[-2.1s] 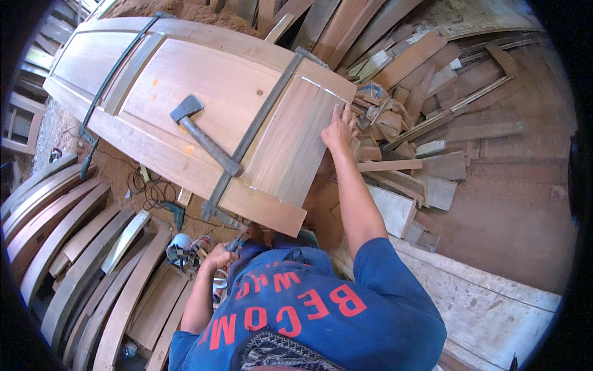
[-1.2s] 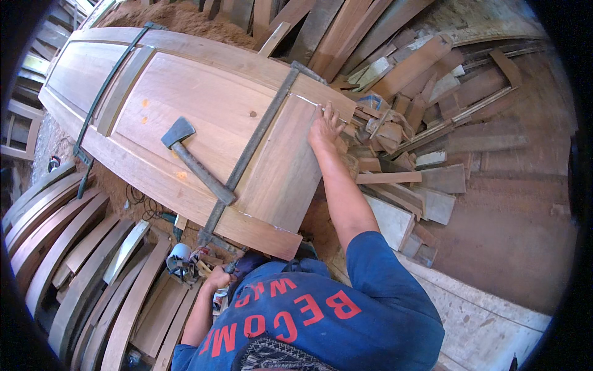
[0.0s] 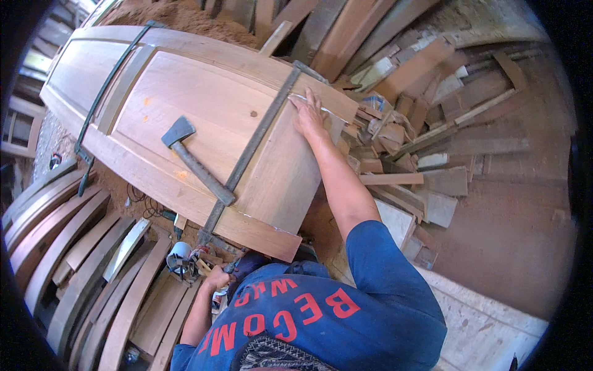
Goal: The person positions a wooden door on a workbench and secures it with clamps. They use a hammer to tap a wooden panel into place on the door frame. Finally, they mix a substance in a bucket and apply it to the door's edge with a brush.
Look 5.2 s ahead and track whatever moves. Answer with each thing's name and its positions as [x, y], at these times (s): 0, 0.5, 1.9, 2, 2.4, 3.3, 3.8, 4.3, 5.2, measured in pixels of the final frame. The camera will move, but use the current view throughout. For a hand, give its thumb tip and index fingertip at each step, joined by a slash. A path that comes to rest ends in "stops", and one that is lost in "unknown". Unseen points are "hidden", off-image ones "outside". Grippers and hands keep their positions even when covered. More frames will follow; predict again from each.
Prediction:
gray bar clamp with blue handle: [243, 162] [247, 157] [237, 173] [237, 173] [234, 179] [238, 176] [236, 171] [235, 175] [243, 175]
left hand: [234, 279]/[234, 271] [232, 278]/[234, 271] [236, 278]/[237, 272] [236, 277]/[237, 270] [238, 275]/[239, 268] [237, 268]/[233, 259] [245, 270]/[247, 263] [239, 268]/[238, 260] [171, 258]/[170, 257]
right hand: [305, 116]/[298, 98] [345, 137]/[345, 120] [311, 240]/[299, 230] [307, 245]/[299, 233] [291, 241]/[293, 230] [264, 228]/[255, 208] [260, 227]/[252, 211] [258, 226]/[250, 212] [245, 222]/[256, 206]

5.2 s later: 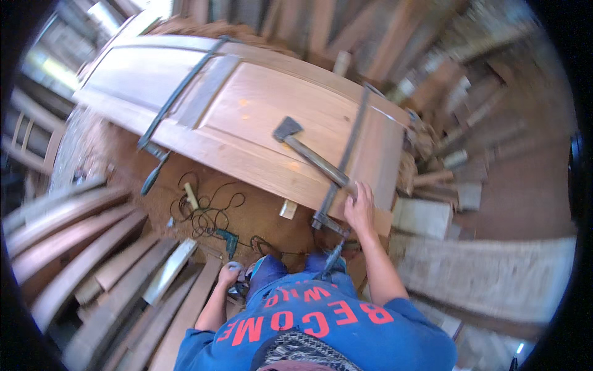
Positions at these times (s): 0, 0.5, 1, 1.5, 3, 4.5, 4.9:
hatchet with wooden handle: [313, 158] [313, 158] [313, 158] [313, 158] [313, 158] [301, 156] [304, 195]
gray bar clamp with blue handle: [346, 160] [337, 159] [332, 162] [327, 161] [324, 153] [341, 143] [341, 143]
left hand: [239, 270]/[235, 271] [253, 252]/[252, 249] [317, 265]/[333, 259] [314, 255]/[319, 255] [317, 256]/[320, 254] [259, 203]/[270, 190] [270, 110]/[274, 102]
right hand: [350, 199]/[358, 184] [324, 257]/[320, 256] [316, 256]/[312, 257] [312, 255]/[315, 258] [305, 254]/[313, 253] [291, 153]/[297, 146] [297, 189]/[299, 192]

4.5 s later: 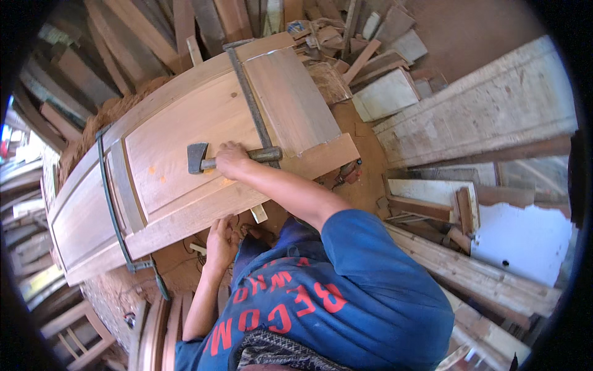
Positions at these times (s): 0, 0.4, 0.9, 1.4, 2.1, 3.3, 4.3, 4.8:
hatchet with wooden handle: [232, 160] [256, 199] [341, 210] [350, 196] [346, 186] [171, 217] [142, 244] [142, 244]
left hand: [233, 231]/[231, 215] [178, 149]/[175, 139] [186, 80]/[173, 80] [183, 82]/[172, 82] [178, 89]/[171, 82] [231, 295]/[232, 294] [174, 323]/[176, 321] [166, 336]/[167, 335]
right hand: [223, 165]/[222, 153] [246, 199]/[253, 194] [360, 191]/[351, 194] [351, 186]/[342, 194] [335, 184]/[338, 185] [180, 215]/[174, 210] [141, 291]/[141, 288] [122, 300]/[124, 296]

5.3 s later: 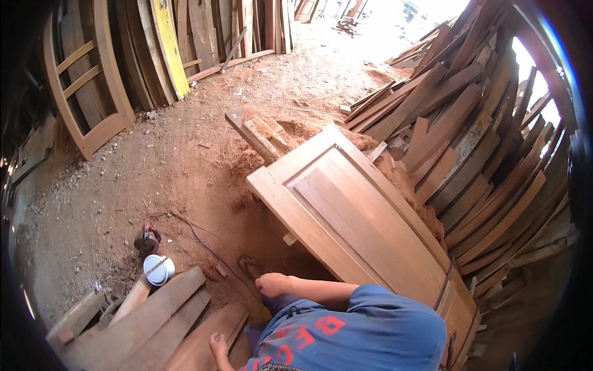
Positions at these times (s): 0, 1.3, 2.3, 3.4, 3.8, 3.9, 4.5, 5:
white round bucket lid: [158, 269] [158, 269] [158, 269] [159, 265] [175, 258] stops
flat wooden glue stick: [156, 266] [156, 266] [156, 266] [158, 264] [180, 256] [180, 255] [173, 257] [161, 262]
left hand: [223, 336]/[217, 333] [182, 297]/[181, 297] [171, 278]/[171, 280] [168, 280]/[169, 282] [184, 271]/[184, 274] stops
right hand: [265, 291]/[262, 288] [196, 261]/[198, 260] [185, 240]/[190, 241] [159, 252]/[160, 250] [152, 251]/[151, 251] [154, 255]/[152, 255] [179, 252]/[177, 249] [169, 257]/[167, 256]

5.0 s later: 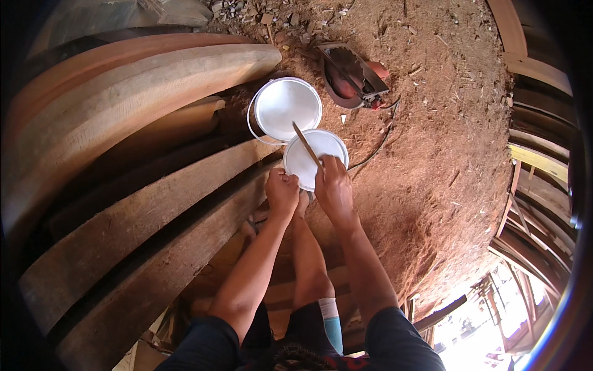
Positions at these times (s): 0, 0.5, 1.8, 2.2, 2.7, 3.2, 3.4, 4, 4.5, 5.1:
white round bucket lid: [316, 159] [321, 159] [288, 110] [280, 105] [293, 126] [293, 126] [293, 126] hidden hidden hidden
flat wooden glue stick: [310, 151] [278, 125] [364, 208] [356, 241] outside outside outside [159, 364] [143, 349] [147, 344]
left hand: [292, 177]/[284, 172] [295, 175]/[285, 173] [278, 131]/[258, 126] [281, 131]/[270, 109] [256, 251]/[258, 232] [229, 282]/[233, 267] [250, 299]/[259, 287] [246, 349]/[242, 337] [257, 347]/[254, 338] [231, 348]/[227, 342]
right hand: [320, 170]/[321, 163] [282, 133]/[282, 129] [361, 223]/[362, 212] [353, 252]/[354, 242] [325, 363]/[329, 358] outside outside [157, 364]/[159, 361] [144, 352]/[145, 350] [145, 344]/[146, 343]

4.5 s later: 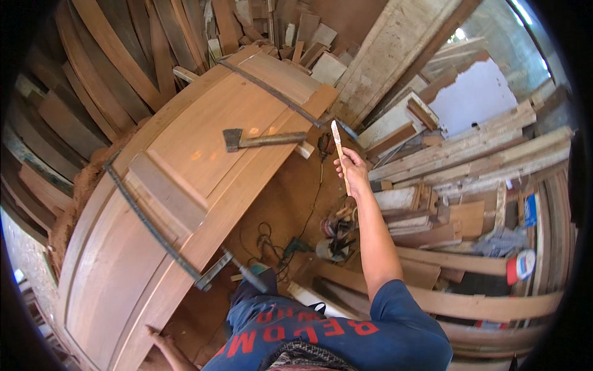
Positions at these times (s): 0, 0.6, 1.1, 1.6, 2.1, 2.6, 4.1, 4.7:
flat wooden glue stick: [342, 159] [340, 103] [337, 96] [340, 93] [327, 108] [316, 111] [296, 133] [295, 134]
left hand: [143, 321]/[148, 313] [167, 333]/[175, 334] [261, 292]/[267, 294] [279, 245]/[278, 248] [284, 232]/[281, 234] [304, 153]/[298, 159] [306, 137]/[310, 140] [305, 138]/[309, 141]
right hand: [341, 154]/[339, 148] [343, 106]/[342, 103] [336, 95]/[332, 91] [340, 96]/[335, 93] [330, 107]/[325, 104] [313, 107]/[311, 108] [329, 97]/[319, 90] [333, 97]/[323, 92]

